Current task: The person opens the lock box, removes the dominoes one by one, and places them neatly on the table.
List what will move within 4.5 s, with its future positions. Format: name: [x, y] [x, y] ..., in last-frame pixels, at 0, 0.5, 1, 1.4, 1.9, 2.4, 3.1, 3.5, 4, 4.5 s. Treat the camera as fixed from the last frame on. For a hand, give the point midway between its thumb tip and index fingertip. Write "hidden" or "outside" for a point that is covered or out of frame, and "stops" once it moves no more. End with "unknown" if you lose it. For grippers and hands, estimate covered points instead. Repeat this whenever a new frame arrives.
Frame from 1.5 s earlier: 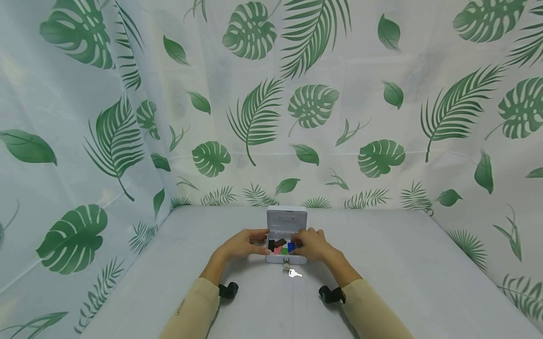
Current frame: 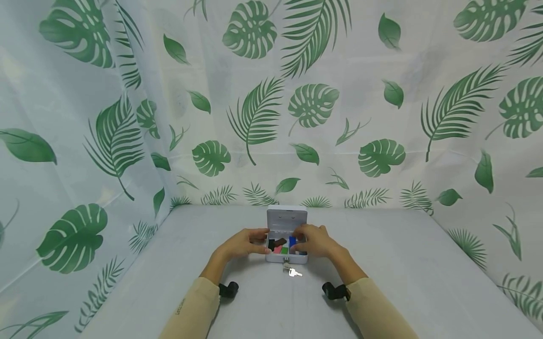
dark blue domino: [293, 242] [296, 240] [299, 238] [302, 239] [306, 239] [312, 240] [313, 242] stops
right hand: [301, 243] [304, 241] [307, 239] [309, 238] [315, 239] [320, 240] [321, 242] [321, 245] stops

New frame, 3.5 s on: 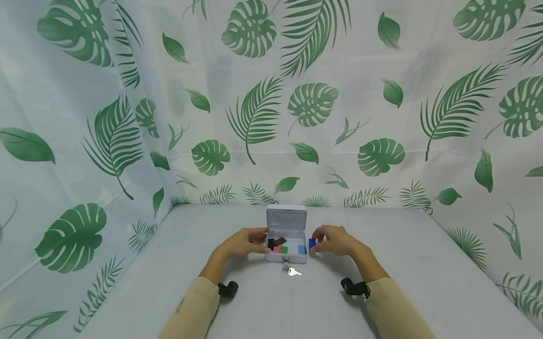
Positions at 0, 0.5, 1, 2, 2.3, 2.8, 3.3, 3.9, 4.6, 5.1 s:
right hand: [321, 244] [320, 246] [320, 247] [320, 250] [320, 250] [320, 250] [319, 247] [318, 237] [315, 235] [312, 237]

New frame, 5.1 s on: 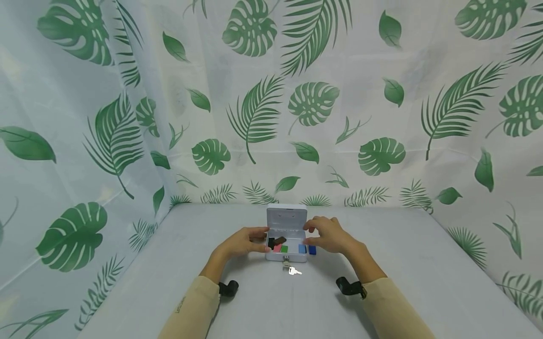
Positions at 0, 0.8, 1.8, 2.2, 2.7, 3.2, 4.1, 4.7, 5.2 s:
right hand: [312, 236] [309, 239] [309, 245] stops

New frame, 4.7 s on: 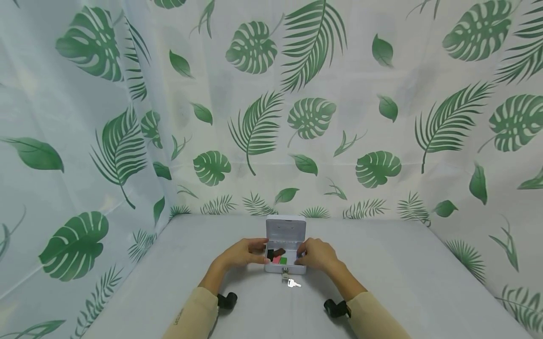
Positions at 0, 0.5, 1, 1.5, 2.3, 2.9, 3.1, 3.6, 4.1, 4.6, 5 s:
light blue domino: [303, 254] [301, 255] [302, 256] [302, 255] [302, 253] [308, 244] [310, 244] [313, 243] [318, 243] [320, 247] [321, 249]
right hand: [306, 260] [305, 258] [306, 258] [306, 258] [305, 257] [310, 247] [312, 245] [318, 244] [323, 245] [325, 249] [326, 251]

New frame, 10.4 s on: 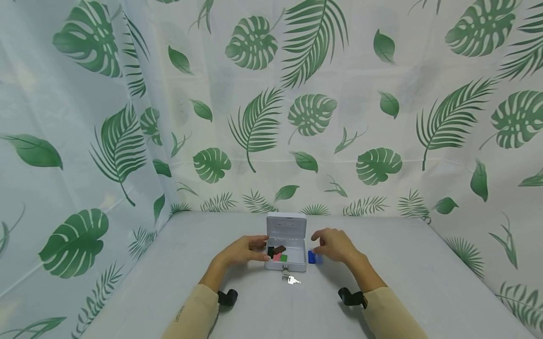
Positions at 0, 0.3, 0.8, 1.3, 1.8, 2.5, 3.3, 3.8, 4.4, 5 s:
right hand: [321, 246] [320, 243] [317, 241] [314, 240] [309, 239] [302, 240] [297, 245] [295, 248] [290, 247] [286, 245]

